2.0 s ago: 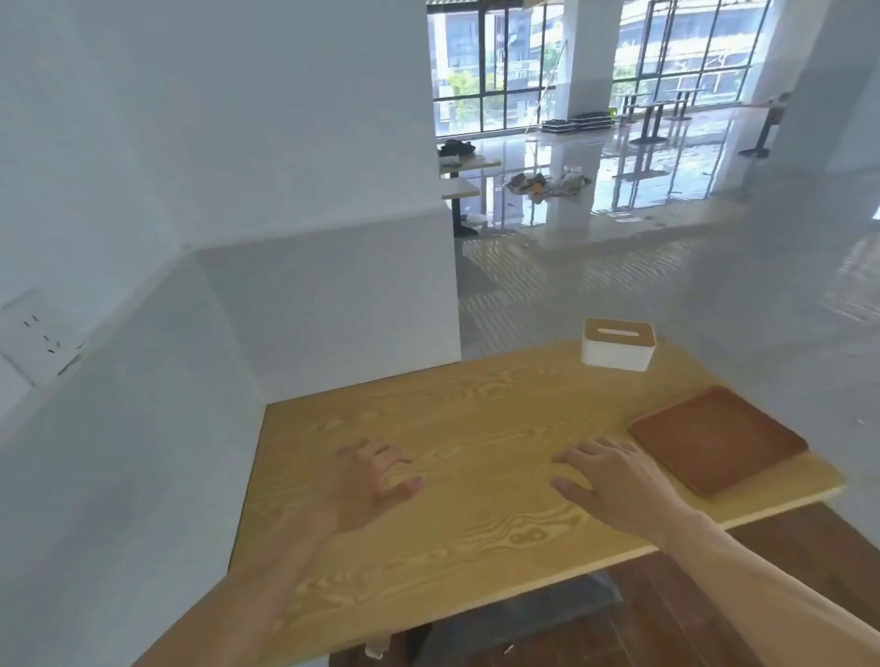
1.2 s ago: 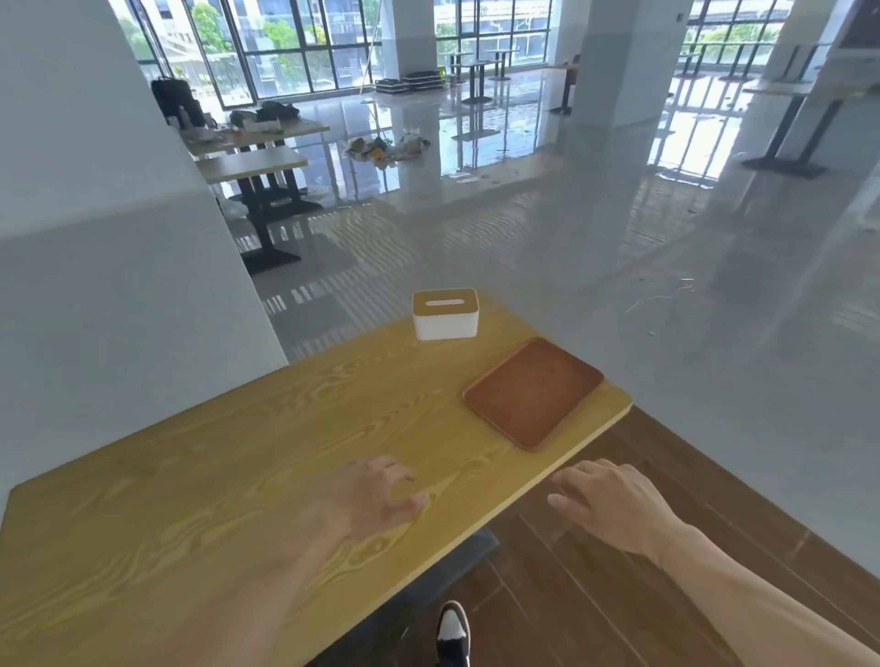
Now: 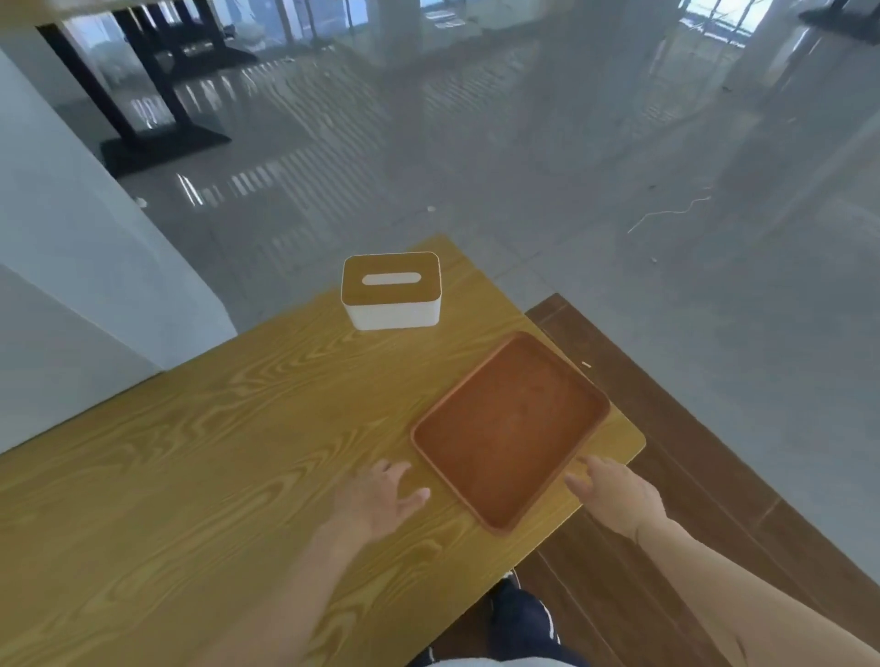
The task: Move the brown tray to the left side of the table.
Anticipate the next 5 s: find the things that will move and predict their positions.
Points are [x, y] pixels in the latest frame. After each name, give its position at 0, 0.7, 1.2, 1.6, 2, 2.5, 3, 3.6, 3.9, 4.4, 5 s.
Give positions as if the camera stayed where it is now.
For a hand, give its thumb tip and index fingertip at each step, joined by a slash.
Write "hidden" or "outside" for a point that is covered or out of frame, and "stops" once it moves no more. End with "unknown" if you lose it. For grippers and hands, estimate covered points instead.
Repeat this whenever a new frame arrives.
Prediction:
brown rectangular tray: [510, 429] [513, 423] [459, 422] [345, 490] [193, 639] outside outside [115, 566] [129, 542] [136, 533] [122, 531]
left hand: [429, 488]/[406, 462] [435, 462]/[419, 462] [369, 495]/[357, 488] [246, 628]/[225, 630] outside outside outside outside outside [18, 581]/[14, 571] [49, 613]/[4, 601]
right hand: [567, 469]/[579, 453] [578, 430]/[594, 429] [532, 424]/[544, 398] [433, 461]/[442, 425] [309, 562]/[322, 510] outside/[233, 612] [204, 617]/[234, 568] [214, 555]/[253, 531] [209, 547]/[261, 527] [199, 554]/[259, 540] [206, 551]/[252, 487]

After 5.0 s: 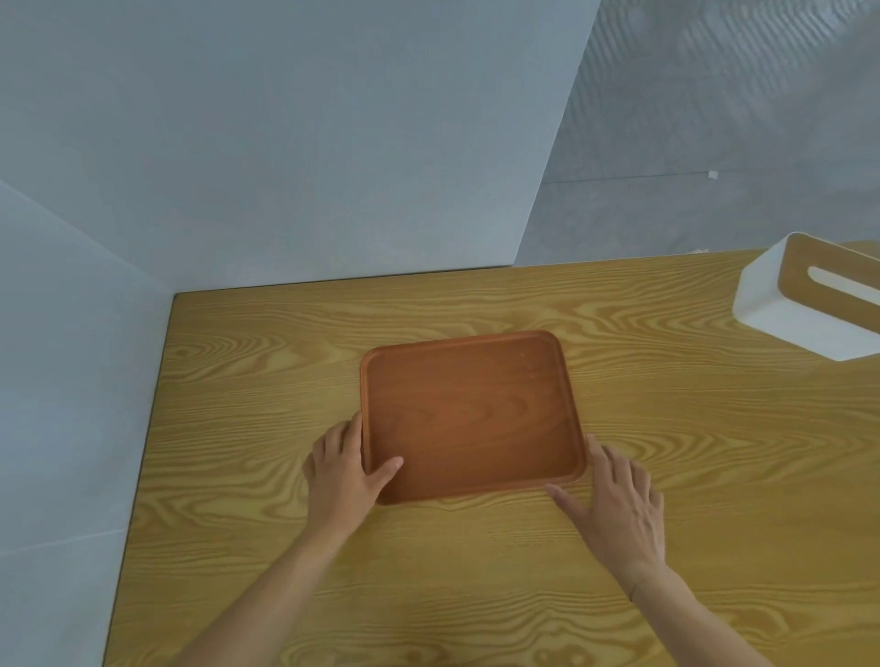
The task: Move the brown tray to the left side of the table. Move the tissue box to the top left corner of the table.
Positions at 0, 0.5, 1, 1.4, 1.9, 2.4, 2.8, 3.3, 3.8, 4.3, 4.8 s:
brown rectangular tray: [472, 415] [471, 414] [459, 367] [449, 334] stops
left hand: [401, 455]/[355, 416] [413, 498]/[355, 424] [401, 443]/[347, 379] [391, 405]/[340, 345] [390, 402]/[341, 341] [371, 371]/[355, 359] [447, 418]/[440, 392] [728, 592]/[699, 532] [858, 657]/[819, 590] [838, 498]/[806, 453] [823, 367]/[814, 307]
right hand: [550, 485]/[594, 440] [551, 481]/[586, 422] [532, 427]/[568, 372] [517, 394]/[555, 343] [512, 389]/[550, 337] [531, 380]/[546, 368] [602, 448]/[603, 441] outside outside outside outside

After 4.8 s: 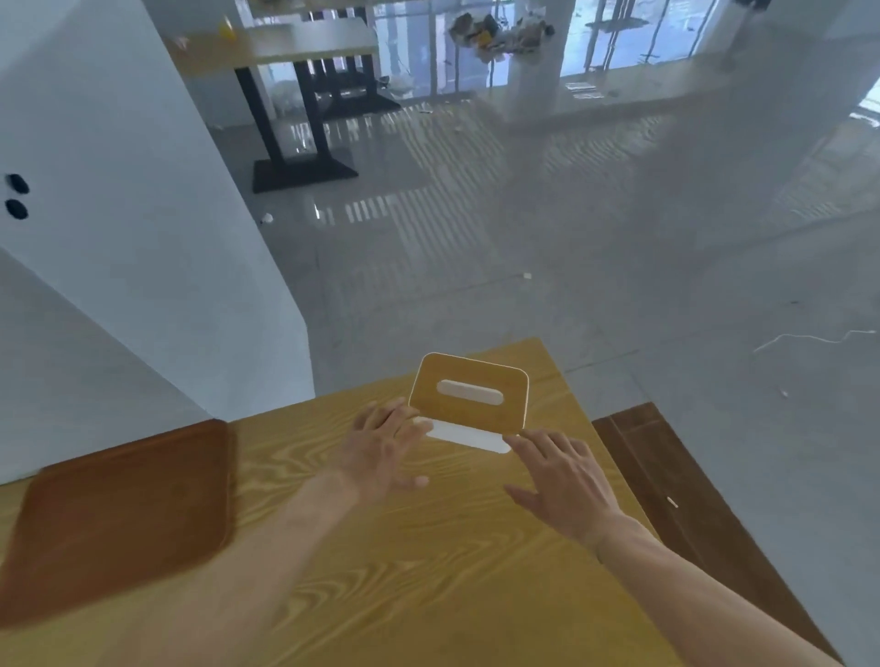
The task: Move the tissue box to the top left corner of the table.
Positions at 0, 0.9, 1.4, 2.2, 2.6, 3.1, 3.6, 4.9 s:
white tissue box with wooden lid: [469, 400] [467, 405] [466, 464] outside outside outside outside outside
left hand: [429, 476]/[427, 420] [437, 434]/[454, 356] [444, 524]/[435, 416] outside outside outside outside outside
right hand: [506, 488]/[509, 437] [495, 445]/[494, 363] [514, 509]/[489, 407] outside outside outside outside outside

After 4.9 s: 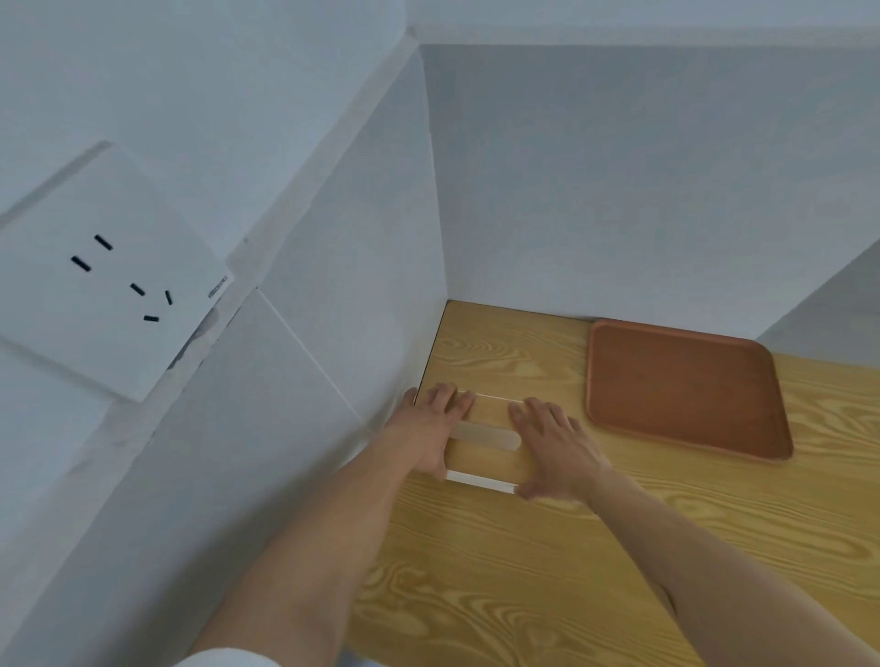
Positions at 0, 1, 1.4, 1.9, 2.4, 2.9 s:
white tissue box with wooden lid: [483, 441] [474, 429] [473, 421] [473, 369] [479, 330] [484, 307]
left hand: [438, 475]/[469, 387] [470, 492]/[457, 428] [467, 497]/[455, 431] [465, 436]/[459, 373] [464, 388]/[465, 332] [468, 366]/[470, 309]
right hand: [515, 491]/[514, 399] [497, 504]/[505, 451] [498, 498]/[500, 451] [494, 430]/[493, 389] [497, 380]/[495, 344] [502, 354]/[499, 318]

